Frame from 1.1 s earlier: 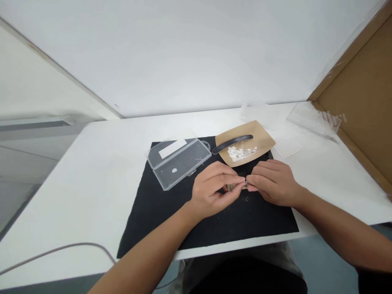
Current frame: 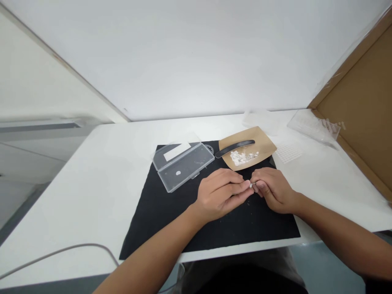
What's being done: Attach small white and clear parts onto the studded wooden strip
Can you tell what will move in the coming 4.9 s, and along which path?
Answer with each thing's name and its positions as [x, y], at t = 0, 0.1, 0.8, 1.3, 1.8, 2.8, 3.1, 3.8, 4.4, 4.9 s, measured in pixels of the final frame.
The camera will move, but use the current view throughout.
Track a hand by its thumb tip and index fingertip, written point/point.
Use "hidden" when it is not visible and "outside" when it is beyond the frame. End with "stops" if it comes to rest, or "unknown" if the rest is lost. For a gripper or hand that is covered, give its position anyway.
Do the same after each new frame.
small white nail-tip part: [251, 185] [251, 184] [248, 186] [248, 184] [247, 182] [244, 187] [243, 187] [243, 188] [247, 189] [249, 187]
left hand: [251, 191]/[250, 187] [251, 189]/[250, 188] [247, 190]/[250, 186] [248, 188]/[249, 183] [244, 186]/[250, 183] [243, 189]/[239, 195] [243, 192]/[238, 197] [246, 193]/[240, 197] [248, 193]/[245, 194] [251, 194]/[249, 190]
right hand: [257, 184]/[257, 193] [257, 183]/[258, 194] [254, 186]/[252, 193] [251, 192]/[249, 190] [252, 186]/[250, 185] [246, 191]/[248, 192] [247, 191]/[247, 194] [248, 189]/[247, 194] [250, 187]/[247, 195] [252, 185]/[250, 194]

